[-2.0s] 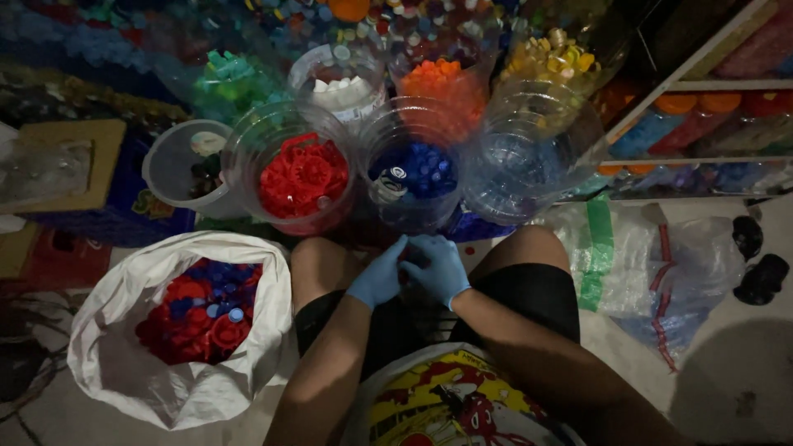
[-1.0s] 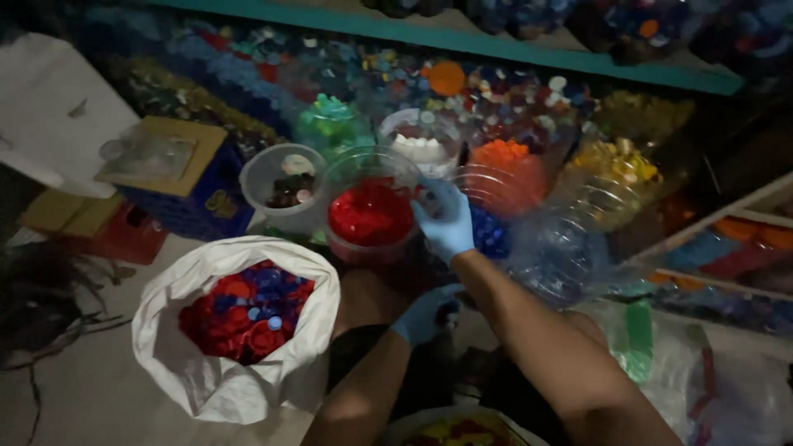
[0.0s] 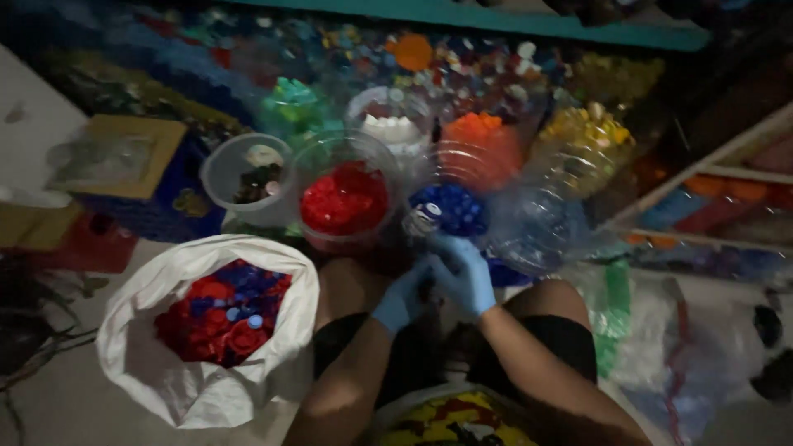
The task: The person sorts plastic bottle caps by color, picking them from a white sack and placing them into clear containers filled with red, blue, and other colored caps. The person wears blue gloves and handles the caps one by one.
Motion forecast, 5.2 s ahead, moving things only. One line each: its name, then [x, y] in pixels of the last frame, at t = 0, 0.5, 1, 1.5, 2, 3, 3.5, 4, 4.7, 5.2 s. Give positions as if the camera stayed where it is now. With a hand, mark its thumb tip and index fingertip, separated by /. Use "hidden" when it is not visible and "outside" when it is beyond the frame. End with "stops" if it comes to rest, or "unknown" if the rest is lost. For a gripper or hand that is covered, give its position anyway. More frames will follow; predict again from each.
red bottle cap: hidden hidden hidden hidden [414, 244] [360, 177] hidden hidden hidden hidden
red bottle cap: hidden hidden hidden hidden hidden hidden hidden hidden [432, 272] [362, 186]
left hand: [431, 273]/[436, 265] [426, 255]/[437, 256] [434, 258]/[446, 264] [437, 260]/[443, 268] [428, 266]/[429, 269] [438, 269]/[435, 267] [431, 269]/[437, 262] [421, 252]/[436, 259] [426, 259]/[431, 258] [431, 276]/[441, 271]
right hand: [430, 259]/[430, 241] [431, 301]/[430, 280] [432, 298]/[431, 280] [432, 295]/[435, 277] [407, 252]/[412, 232] [356, 186]/[360, 165] [434, 292]/[436, 273] [425, 294]/[428, 264] [428, 281]/[430, 259] [355, 199]/[358, 181]

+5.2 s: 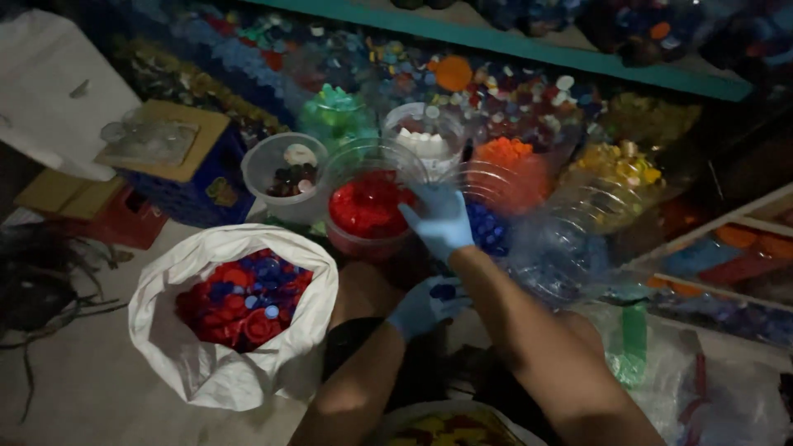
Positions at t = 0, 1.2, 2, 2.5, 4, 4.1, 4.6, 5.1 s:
dark blue bottle cap: hidden hidden [448, 296] [445, 292] [445, 292] [446, 296] [462, 305] hidden
left hand: [459, 295]/[469, 292] [465, 285]/[468, 279] [457, 274]/[468, 285] [459, 272]/[474, 283] [456, 273]/[469, 277] [458, 276]/[470, 280] [461, 284]/[473, 285] [459, 275]/[468, 278]
right hand: [400, 209]/[405, 193] [468, 314]/[468, 294] [463, 312]/[465, 289] [491, 285]/[494, 273] [472, 312]/[474, 302] [465, 311]/[469, 299] [456, 315]/[464, 294] [486, 281]/[486, 260]

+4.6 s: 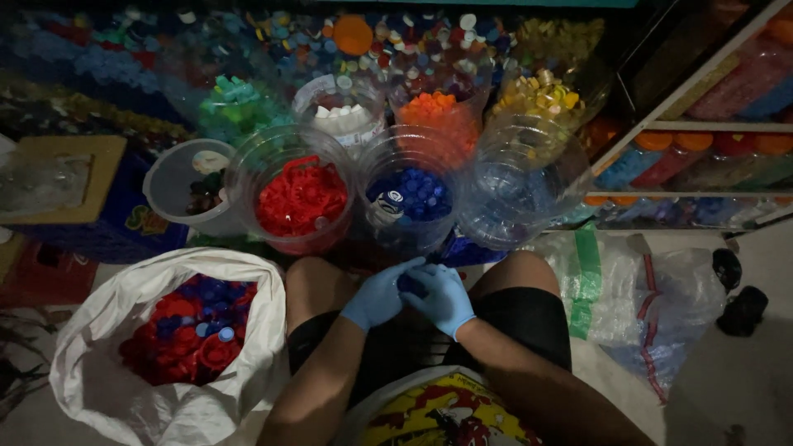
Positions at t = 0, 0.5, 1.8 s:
left hand: [402, 264]/[414, 261] [399, 254]/[411, 253] [385, 260]/[399, 254]
right hand: [404, 296]/[408, 272] [420, 256]/[415, 236] [428, 293]/[422, 278]

